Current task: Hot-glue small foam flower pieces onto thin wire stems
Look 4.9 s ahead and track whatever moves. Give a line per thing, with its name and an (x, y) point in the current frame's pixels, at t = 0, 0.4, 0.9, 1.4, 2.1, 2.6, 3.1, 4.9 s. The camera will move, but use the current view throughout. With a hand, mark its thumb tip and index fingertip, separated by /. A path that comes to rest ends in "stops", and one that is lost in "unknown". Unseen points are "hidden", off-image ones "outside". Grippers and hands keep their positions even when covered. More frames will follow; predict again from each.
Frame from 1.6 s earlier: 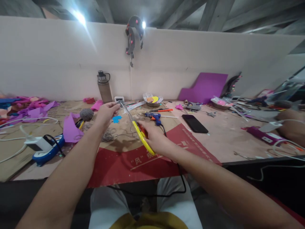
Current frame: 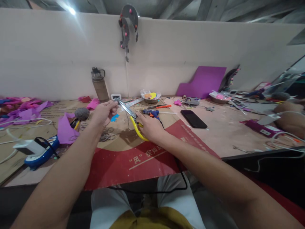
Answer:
scissors with yellow and red handles: (134, 120) (134, 120) (132, 125) (131, 145) stops
small gray foam flower: (117, 100) (117, 100) (108, 100) (114, 98) (121, 104) (129, 108) (130, 108) (125, 109)
thin gray strand: (128, 122) (127, 121) (124, 117) (121, 112) hidden hidden hidden (139, 127)
left hand: (118, 103)/(116, 105) (118, 104)/(116, 105) (110, 102)/(107, 104) (114, 101)/(111, 103) (121, 108)/(117, 109) (130, 111)/(129, 113) (129, 111)/(129, 110) (126, 110)/(125, 113)
right hand: (139, 124)/(136, 114) (139, 125)/(137, 115) (137, 129)/(133, 121) (126, 127)/(124, 124) (135, 114)/(130, 108) (130, 108)/(132, 111) (131, 107)/(134, 110) (153, 115)/(156, 116)

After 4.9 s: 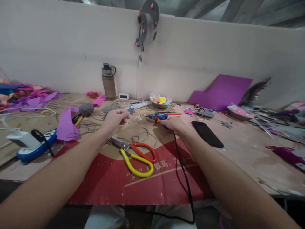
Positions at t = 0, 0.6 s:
blue hot glue gun: (160, 118) (152, 111)
right hand: (160, 122)/(164, 124) (152, 125)/(150, 119)

